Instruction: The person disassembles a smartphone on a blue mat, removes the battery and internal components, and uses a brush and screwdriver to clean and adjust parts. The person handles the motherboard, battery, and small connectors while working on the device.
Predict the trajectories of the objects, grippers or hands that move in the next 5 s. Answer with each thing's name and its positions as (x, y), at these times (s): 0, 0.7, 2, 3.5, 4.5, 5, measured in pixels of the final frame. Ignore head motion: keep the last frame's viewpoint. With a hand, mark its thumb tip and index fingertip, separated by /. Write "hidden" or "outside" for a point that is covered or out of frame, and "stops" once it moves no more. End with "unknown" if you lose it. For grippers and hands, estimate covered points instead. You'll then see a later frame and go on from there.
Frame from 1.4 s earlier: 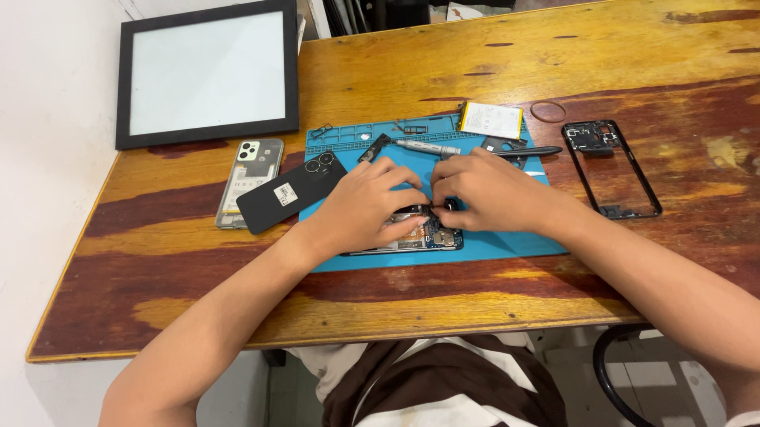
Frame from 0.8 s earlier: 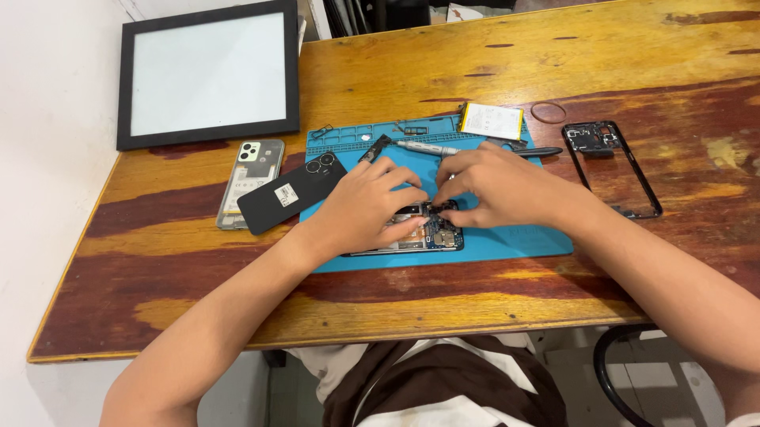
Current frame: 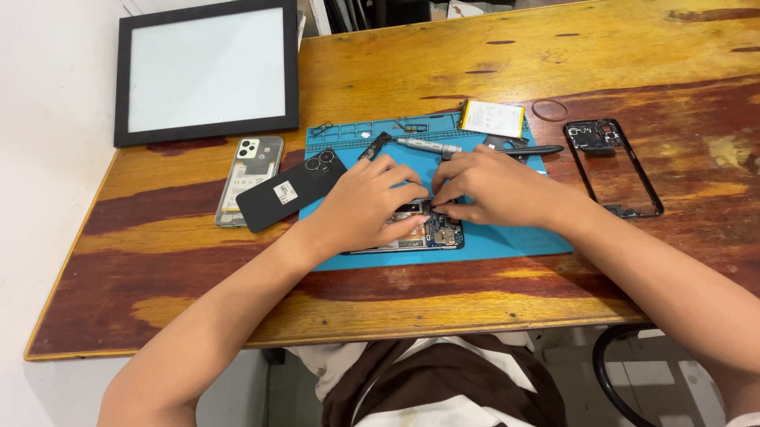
left hand: (422, 222)/(422, 200) (422, 224)/(422, 199) (422, 222)/(419, 198) (420, 222)/(419, 201) (417, 218)/(423, 206) (389, 213)/(388, 204)
right hand: (448, 219)/(440, 211) (447, 217)/(438, 210) (452, 213)/(436, 208) (452, 209)/(437, 204) (465, 203)/(451, 201) (463, 203)/(449, 201)

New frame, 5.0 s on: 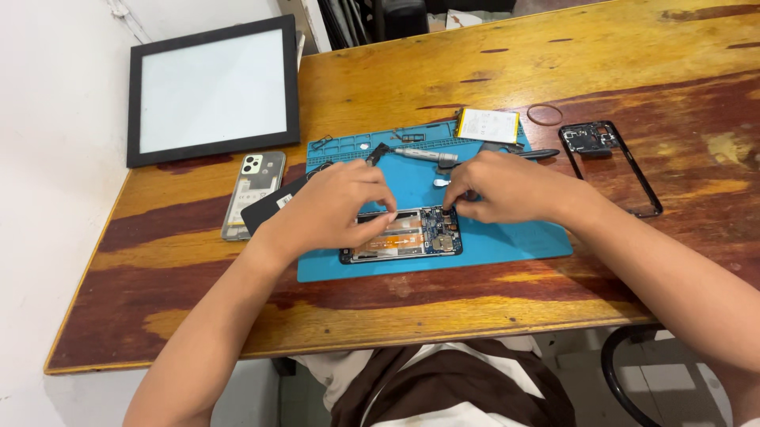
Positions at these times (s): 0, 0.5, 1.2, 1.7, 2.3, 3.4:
thin black antenna cable: (406, 213) (390, 215) (397, 216) (391, 219) (384, 214) (382, 216)
left hand: (390, 221)/(389, 211) (380, 229)/(382, 208) (377, 227)/(397, 228) (380, 229)/(397, 229) (373, 218)/(384, 211) (368, 221)/(369, 212)
right hand: (464, 208)/(450, 206) (462, 207)/(449, 205) (454, 217)/(435, 214) (449, 230)/(423, 225) (451, 238)/(436, 238) (420, 287)/(388, 237)

